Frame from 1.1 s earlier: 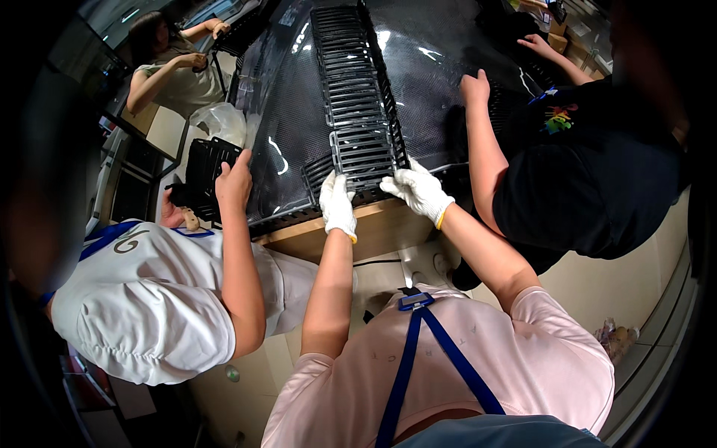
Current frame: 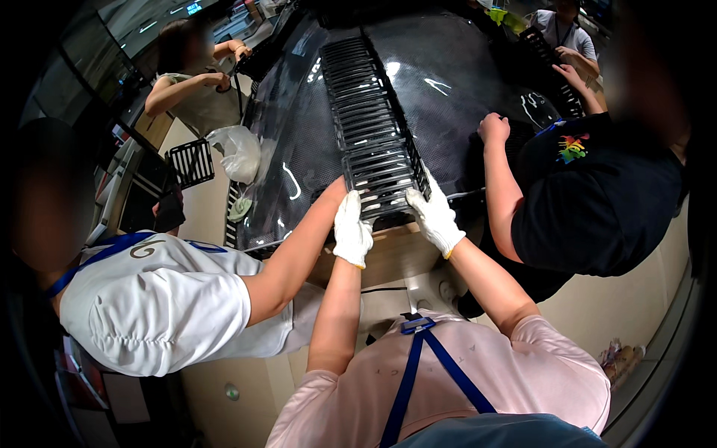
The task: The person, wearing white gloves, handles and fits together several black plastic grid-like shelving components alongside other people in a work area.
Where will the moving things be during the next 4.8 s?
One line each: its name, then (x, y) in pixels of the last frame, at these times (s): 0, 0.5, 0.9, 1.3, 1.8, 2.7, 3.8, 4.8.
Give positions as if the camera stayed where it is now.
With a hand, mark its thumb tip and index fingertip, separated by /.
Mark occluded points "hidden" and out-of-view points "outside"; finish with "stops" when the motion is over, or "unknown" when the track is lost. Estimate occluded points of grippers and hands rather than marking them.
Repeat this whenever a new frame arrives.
long black plastic grid shelf assembly: (367, 118) (377, 103) (383, 142) (378, 79) (422, 71) (371, 54) (355, 179) (368, 138)
left hand: (353, 195)/(361, 184) (301, 128)/(338, 111) (336, 112)/(320, 102) (301, 53)/(296, 43) (277, 82)/(295, 79) (355, 152)/(360, 144) (320, 218)/(325, 213) (326, 225)/(332, 217)
right hand: (408, 193)/(414, 166) (461, 177)/(448, 163) (463, 217)/(442, 212) (411, 217)/(413, 180) (601, 187)/(602, 153) (367, 106)/(381, 112) (374, 169)/(369, 173) (392, 158)/(381, 160)

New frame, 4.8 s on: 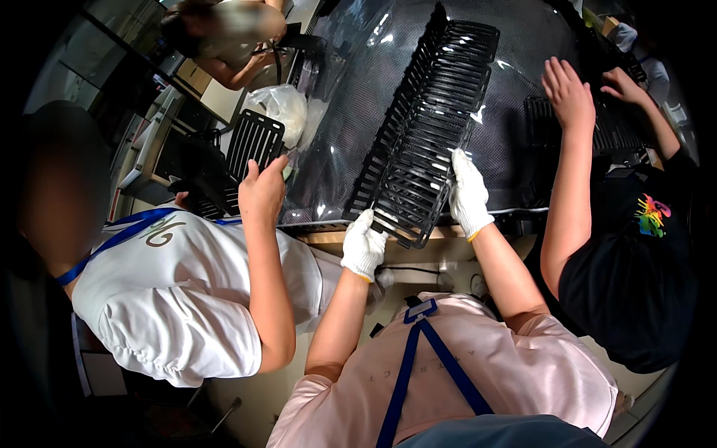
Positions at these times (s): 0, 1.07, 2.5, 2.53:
long black plastic grid shelf assembly: (431, 123) (427, 113) outside outside
left hand: (368, 212)/(376, 205) (364, 212)/(369, 207) (312, 208)/(327, 202) (315, 205)/(329, 199)
right hand: (455, 153)/(442, 152) (446, 152)/(435, 151) outside outside

